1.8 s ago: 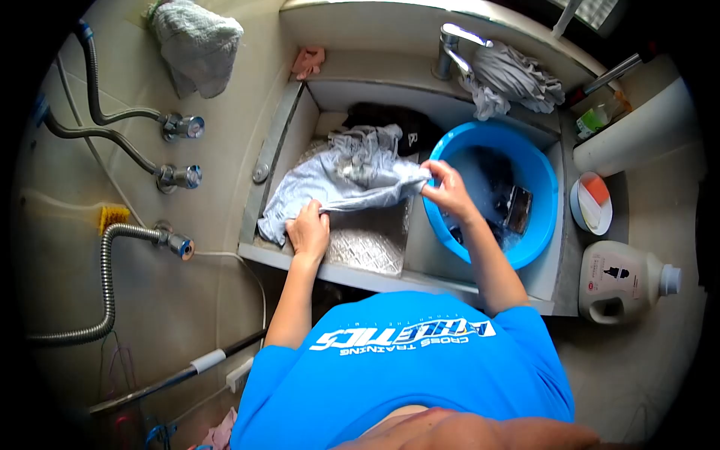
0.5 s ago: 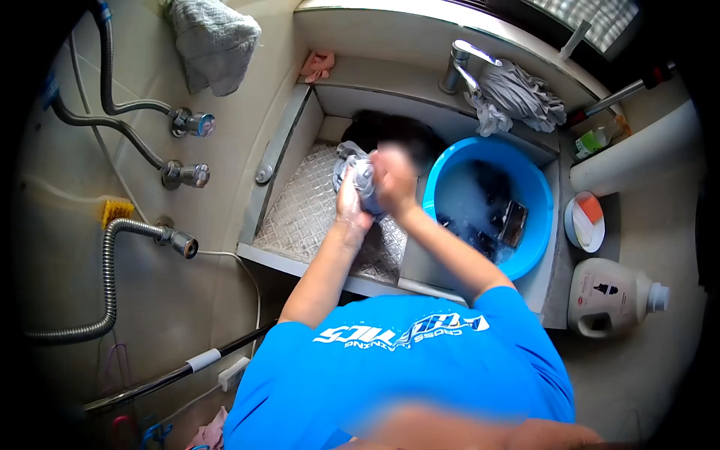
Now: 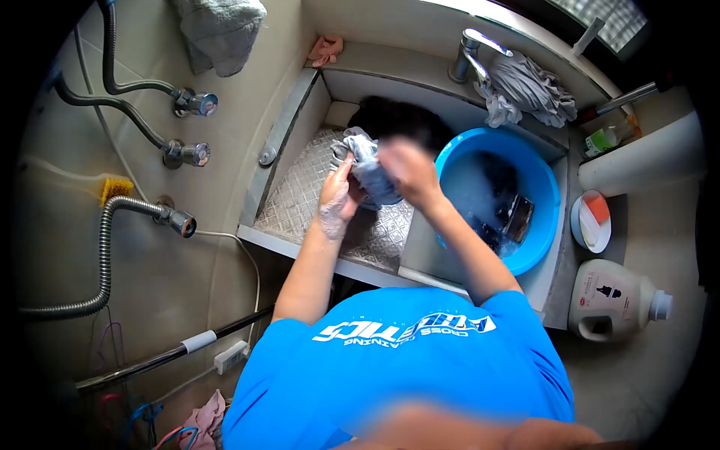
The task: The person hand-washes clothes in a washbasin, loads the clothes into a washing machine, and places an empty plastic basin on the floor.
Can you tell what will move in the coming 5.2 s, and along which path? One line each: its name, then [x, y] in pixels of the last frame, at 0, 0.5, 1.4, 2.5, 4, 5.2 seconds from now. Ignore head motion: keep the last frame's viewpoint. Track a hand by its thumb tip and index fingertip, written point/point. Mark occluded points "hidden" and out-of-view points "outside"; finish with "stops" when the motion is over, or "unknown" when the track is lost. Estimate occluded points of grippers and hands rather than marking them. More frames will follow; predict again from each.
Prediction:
light grey printed shirt: [367, 166] [364, 154] [359, 174] [365, 179] [367, 187] [370, 166]
left hand: [347, 154]/[366, 150] [354, 146]/[382, 149] [344, 156]/[371, 158] [364, 167]/[384, 166] [347, 184]/[362, 199] [373, 173]/[361, 175]
right hand: [382, 165]/[382, 155] [357, 176]/[359, 173] [343, 227]/[346, 217] [378, 159]/[382, 154] [398, 186]/[400, 187] [376, 139]/[383, 144]

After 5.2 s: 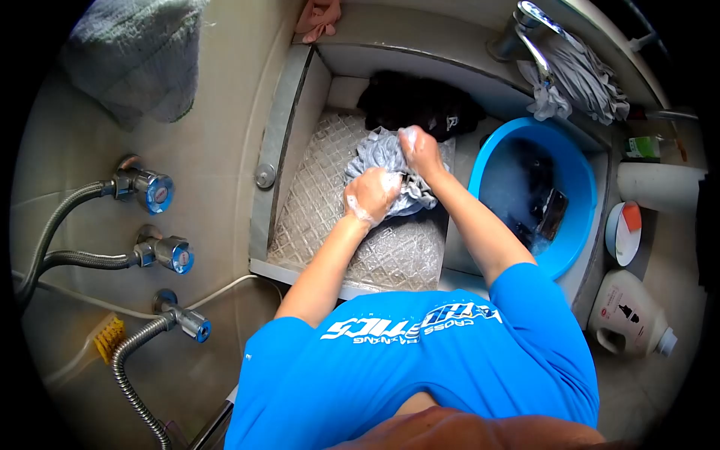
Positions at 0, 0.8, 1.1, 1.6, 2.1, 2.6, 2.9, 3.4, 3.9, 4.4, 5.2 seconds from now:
light grey printed shirt: [394, 171] [403, 198] [422, 181] [409, 186] [399, 174] [443, 196] [463, 199] [385, 229] [394, 195] [394, 192] [391, 169]
left hand: [400, 183]/[384, 183] [389, 171]/[386, 166] [382, 154]/[378, 145] [401, 199]/[393, 180] [359, 154]/[346, 169] [420, 218]/[372, 130] [373, 209]/[377, 184] [347, 195]/[348, 178] [388, 168]/[379, 162] [380, 210]/[376, 189] [343, 175]/[361, 166]
right hand: [398, 134]/[406, 137] [392, 182]/[400, 168] [403, 140]/[406, 136] [403, 187]/[405, 180] [421, 154]/[417, 150] [463, 191]/[474, 178] [632, 161]/[612, 124] [441, 181]/[439, 182] [397, 147]/[404, 150] [387, 212]/[383, 194] [340, 214]/[341, 201]

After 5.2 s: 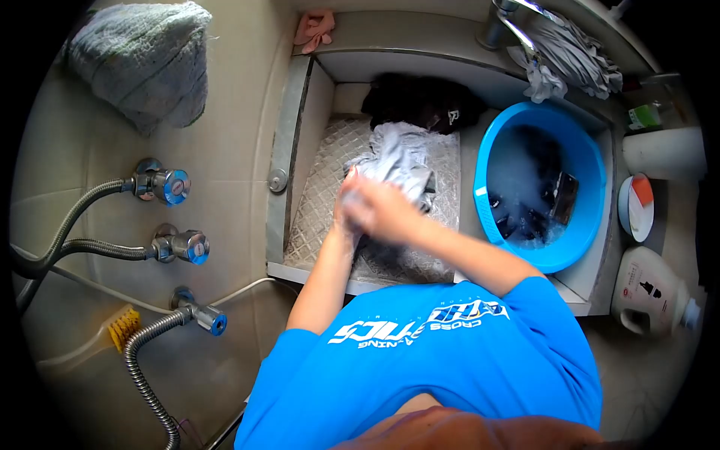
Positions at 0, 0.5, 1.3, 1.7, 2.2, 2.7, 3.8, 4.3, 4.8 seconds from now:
light grey printed shirt: [396, 163] [394, 180] [389, 206] [400, 185] [395, 190] [404, 165] [404, 173] [406, 200] [396, 183]
left hand: [351, 174]/[368, 164] [368, 172]/[365, 164] [375, 153]/[379, 149] [390, 156]/[380, 156] [385, 194]/[377, 174] [394, 139]/[385, 141] [382, 217]/[373, 200] [407, 220]/[394, 182] [358, 142]/[373, 140]
right hand: [350, 209]/[350, 196] [407, 139]/[415, 135] [380, 183]/[383, 167] [397, 149]/[400, 154] [395, 179]/[399, 161] [396, 131]/[405, 137] [443, 119]/[443, 130] [405, 196]/[404, 189] [439, 138]/[441, 144]

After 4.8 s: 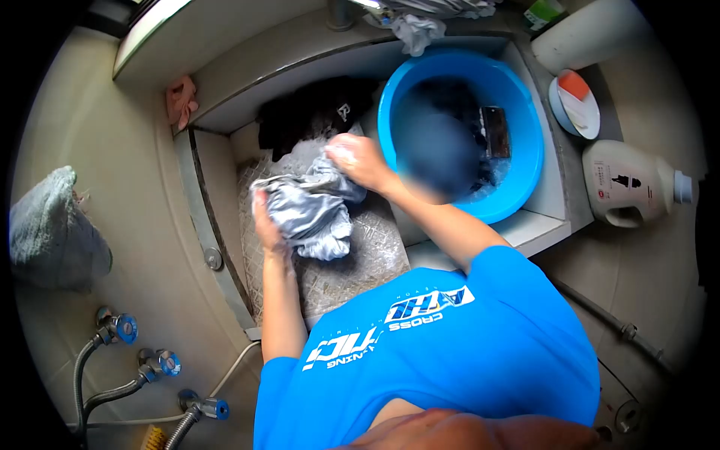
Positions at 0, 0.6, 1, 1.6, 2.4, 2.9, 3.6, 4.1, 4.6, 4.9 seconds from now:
light grey printed shirt: [309, 211] [432, 193] [454, 159] [430, 141] [457, 129] [454, 127] [465, 157] [488, 170] [488, 170] hidden
wet dark garment: [456, 129] [443, 160] [451, 168] [451, 168] [451, 168] [451, 168] [451, 168] hidden hidden hidden
left hand: [257, 192]/[271, 181] [378, 160]/[398, 139] [441, 171]/[429, 148] [433, 105]/[409, 107] [446, 129]/[426, 117] [439, 109]/[428, 104] [454, 153]/[446, 154] [414, 232]/[382, 222] [389, 372]/[383, 365] [426, 390]/[421, 392]
right hand: [328, 147]/[335, 150] [455, 145]/[450, 131] [505, 162]/[507, 147] [433, 122]/[433, 117] [483, 110]/[487, 102] [454, 115]/[459, 104] [464, 117]/[467, 120] [472, 130]/[468, 113] [438, 230]/[431, 216] [404, 297]/[394, 271]

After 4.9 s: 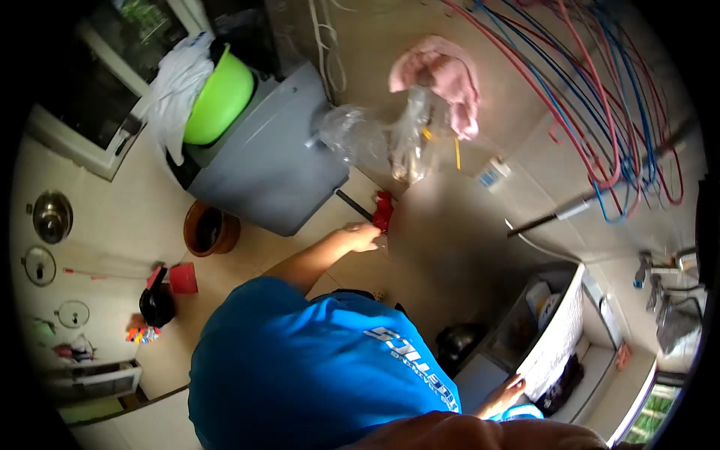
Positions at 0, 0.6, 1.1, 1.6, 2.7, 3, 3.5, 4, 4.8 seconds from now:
white towel: [163, 112] [163, 112] [126, 127] [125, 109] [83, 233] [86, 198] [103, 118] [154, 111] [161, 112]
large white garment: [182, 79] [182, 79] [182, 79] [182, 79] [182, 79] [182, 79] [168, 107] [216, 69] [185, 108]
left hand: [375, 247]/[375, 237] [241, 230]/[239, 226] [160, 103]/[139, 105] [110, 120]/[116, 111] [42, 276]/[39, 264] [52, 238]/[52, 231] [77, 129]/[80, 113] [176, 107]/[165, 98] [187, 84]/[190, 75]
right hand: [519, 375]/[525, 379] [515, 354]/[523, 357] [467, 312]/[475, 310] [365, 262]/[363, 259] [365, 244]/[367, 245] [313, 162]/[318, 159] [166, 96]/[166, 72] [198, 40]/[218, 38] [214, 129]/[249, 108]

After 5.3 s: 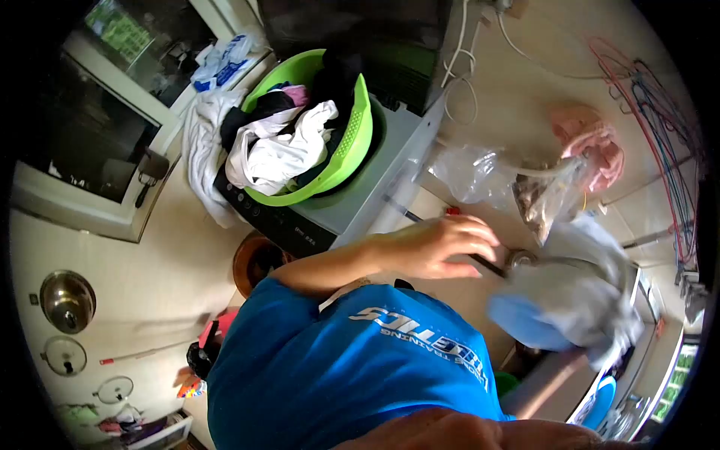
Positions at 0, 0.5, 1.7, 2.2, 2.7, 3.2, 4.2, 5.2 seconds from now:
large white garment: [574, 292] [616, 338] stops
green plastic basin: [306, 129] [306, 129] [299, 132] [308, 132] [302, 130] [347, 142] [627, 376] [647, 366]
small white garment: [295, 148] [304, 139] [405, 198] [410, 195] [403, 196] [443, 260] [558, 448] [628, 388]
pale pink bra: [245, 155] [245, 155] [300, 182] [263, 189] [271, 184] [340, 271] [590, 418] [663, 358]
left hand: [473, 276]/[492, 259] [274, 161]/[271, 147] [297, 180]/[292, 157] [250, 192]/[241, 178] [246, 155]/[240, 148] [263, 189]/[254, 173] [617, 333]/[629, 311] [645, 363]/[653, 360]
right hand: [517, 306]/[517, 292] [553, 292]/[550, 288] [372, 202]/[388, 192] [377, 170]/[397, 153] [401, 150]/[374, 138] [451, 231]/[456, 229] [591, 429]/[592, 433] [628, 394]/[629, 392]

